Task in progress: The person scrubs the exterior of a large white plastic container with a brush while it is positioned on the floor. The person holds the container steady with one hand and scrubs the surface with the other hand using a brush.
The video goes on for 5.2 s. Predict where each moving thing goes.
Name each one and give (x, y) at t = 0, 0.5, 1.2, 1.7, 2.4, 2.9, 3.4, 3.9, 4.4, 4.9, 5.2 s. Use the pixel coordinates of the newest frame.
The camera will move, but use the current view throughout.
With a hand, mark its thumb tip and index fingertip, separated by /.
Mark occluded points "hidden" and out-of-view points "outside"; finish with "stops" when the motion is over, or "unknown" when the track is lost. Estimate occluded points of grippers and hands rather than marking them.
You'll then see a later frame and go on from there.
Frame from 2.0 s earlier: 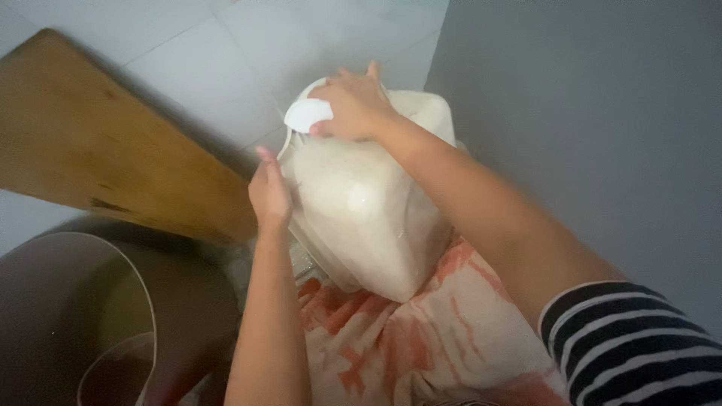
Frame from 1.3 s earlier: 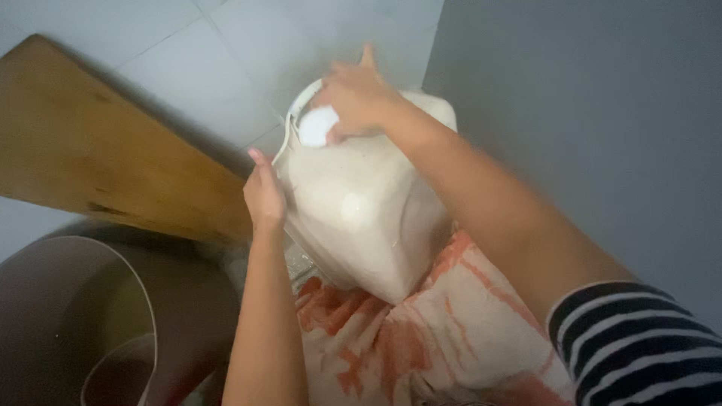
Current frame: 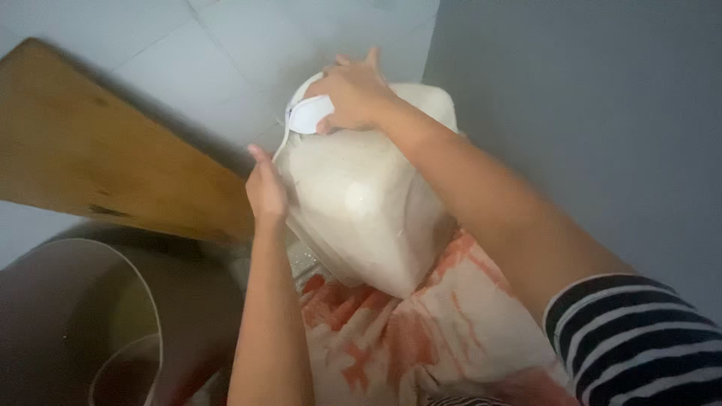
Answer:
white plastic basin with handles: (367, 189) (354, 195) (358, 196) (368, 192) (359, 193) (348, 197) (353, 195) (342, 198) (342, 212) stops
white scrub brush with purple bristles: (322, 111) (333, 112) (303, 116) (329, 103) (313, 99) (283, 115) (352, 94) (351, 90) (328, 109) (305, 111) (317, 120)
left hand: (248, 144)/(283, 172) (238, 156)/(257, 193) (247, 159)/(266, 189) (255, 138)/(271, 168) (251, 141)/(267, 173) (240, 149)/(257, 177) (237, 162)/(254, 188) (221, 175)/(236, 201) (245, 131)/(239, 146) (253, 134)/(240, 157) (248, 138)/(236, 158)
right hand: (323, 135)/(307, 102) (339, 137)/(315, 106) (313, 149)/(287, 138) (336, 130)/(311, 116) (323, 123)/(293, 107) (270, 109)/(271, 109) (348, 104)/(332, 84) (349, 93)/(342, 78) (321, 112)/(312, 96) (301, 112)/(285, 99) (310, 121)/(294, 108)

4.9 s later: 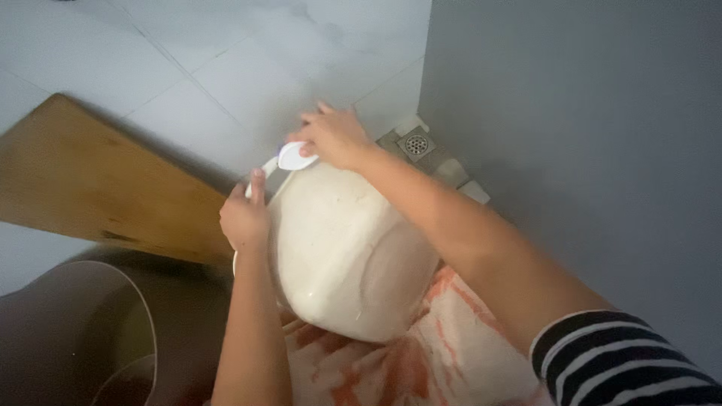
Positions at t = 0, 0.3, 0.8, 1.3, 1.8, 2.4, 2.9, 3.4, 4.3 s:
white scrub brush with purple bristles: (307, 150) (318, 158) (307, 149) (305, 150) (313, 156) (309, 153) (328, 153) (343, 144) (312, 158)
left hand: (258, 172)/(247, 191) (253, 176)/(243, 193) (256, 173)/(246, 188) (253, 175)/(246, 193) (254, 179)/(249, 194) (255, 178)/(250, 197) (256, 177)/(250, 192) (250, 175)/(241, 194) (243, 191)/(251, 213)
right hand: (303, 152)/(289, 139) (312, 160)/(297, 148) (304, 149)/(294, 142) (301, 150)/(288, 143) (304, 152)/(295, 147) (305, 154)/(294, 148) (319, 153)/(311, 145) (336, 141)/(332, 132) (316, 161)/(302, 152)

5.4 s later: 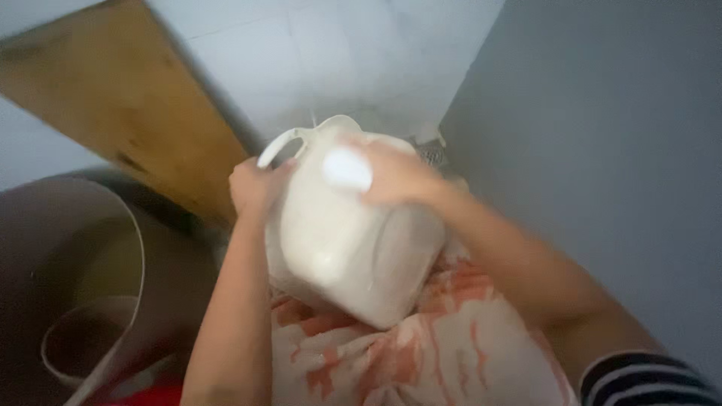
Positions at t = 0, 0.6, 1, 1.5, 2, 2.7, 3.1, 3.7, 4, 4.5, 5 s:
white plastic basin with handles: (352, 222) (316, 181) (308, 178) (298, 172) (307, 182) (324, 183) (331, 173) (324, 191) (319, 196) (326, 198) (322, 191)
white scrub brush with purple bristles: (355, 171) (333, 176) (353, 117) (286, 194) (350, 111) (311, 106) (280, 153) (359, 84) (318, 102) (325, 101) (331, 89)
left hand: (294, 165)/(274, 171) (260, 143)/(244, 145) (265, 140)/(244, 148) (252, 149)/(236, 155) (254, 152)/(237, 154) (235, 144)/(235, 148) (242, 141)/(244, 141) (266, 147)/(248, 148) (250, 140)/(243, 156) (266, 135)/(254, 148) (278, 127)/(265, 140)
right hand: (357, 199)/(334, 139) (331, 190)/(329, 168) (332, 172)/(347, 157) (331, 129)/(340, 129) (345, 126)/(342, 91) (304, 113)/(332, 74) (279, 162)/(316, 130) (349, 89)/(361, 40) (319, 126)/(288, 96) (340, 113)/(295, 112) (345, 107)/(299, 105)

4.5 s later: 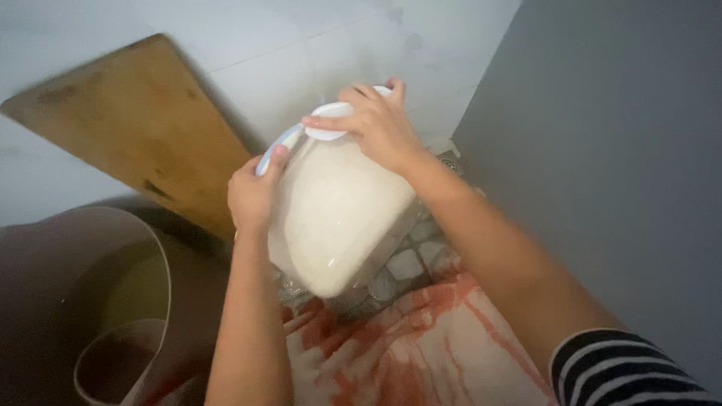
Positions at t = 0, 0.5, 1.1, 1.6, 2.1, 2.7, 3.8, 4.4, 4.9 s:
white plastic basin with handles: (338, 209) (335, 201) (326, 202) (326, 196) (320, 200) (319, 201) (320, 206) stops
white scrub brush with purple bristles: (341, 115) (347, 104) (348, 123) (358, 113) (344, 138) (365, 122) (348, 110) (347, 112) (335, 121)
left hand: (282, 147)/(269, 159) (295, 140)/(281, 151) (286, 136)/(283, 154) (277, 136)/(272, 150) (277, 134)/(272, 151) (278, 135)/(275, 158) (283, 144)/(275, 152) (279, 143)/(276, 151) (275, 145)/(272, 154)
right hand: (354, 126)/(312, 125) (359, 121)/(316, 119) (348, 145)/(335, 113) (371, 136)/(336, 114) (349, 136)/(333, 106) (363, 140)/(369, 89) (368, 123)/(328, 130) (366, 117)/(328, 121) (355, 144)/(316, 142)

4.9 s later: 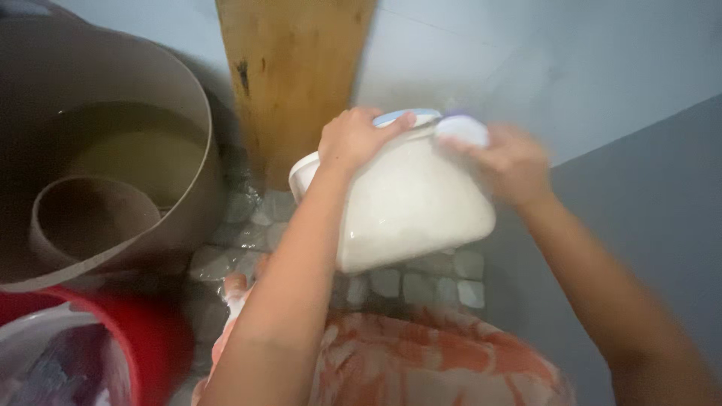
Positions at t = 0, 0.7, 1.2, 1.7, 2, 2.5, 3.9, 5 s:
white plastic basin with handles: (400, 194) (404, 196) (407, 198) (406, 197) (409, 195) (409, 194) (415, 191) (400, 207)
white scrub brush with purple bristles: (472, 133) (465, 135) (472, 136) (473, 142) (473, 134) (468, 136) (495, 134) (444, 135)
left hand: (413, 122)/(384, 126) (413, 119)/(384, 127) (418, 122)/(386, 129) (421, 123)/(389, 134) (422, 119)/(390, 130) (420, 120)/(387, 133) (399, 125)/(370, 129) (387, 136)/(374, 107)
right hand: (470, 162)/(445, 141) (462, 157)/(434, 149) (473, 146)/(435, 148) (485, 152)/(442, 158) (479, 142)/(440, 142) (472, 151)/(442, 142) (478, 139)/(482, 116) (431, 139)/(436, 110)

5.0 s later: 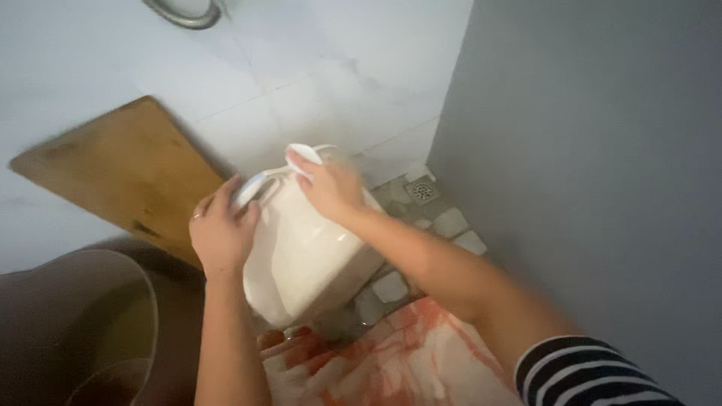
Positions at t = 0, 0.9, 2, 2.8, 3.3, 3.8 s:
white plastic basin with handles: (310, 242) (291, 242) (308, 236) (322, 248) (349, 250) (354, 250)
white scrub brush with purple bristles: (308, 165) (293, 226) (403, 169) (402, 177) (377, 262) (374, 292)
left hand: (256, 199)/(236, 183) (244, 194)/(221, 213) (270, 212)/(252, 223) (253, 299)/(260, 293) (263, 301)/(267, 295) (290, 291)/(286, 293)
right hand: (298, 176)/(289, 151) (298, 246)/(285, 203) (392, 173)/(413, 142) (395, 183)/(410, 167) (379, 271)/(378, 253) (374, 305)/(362, 295)

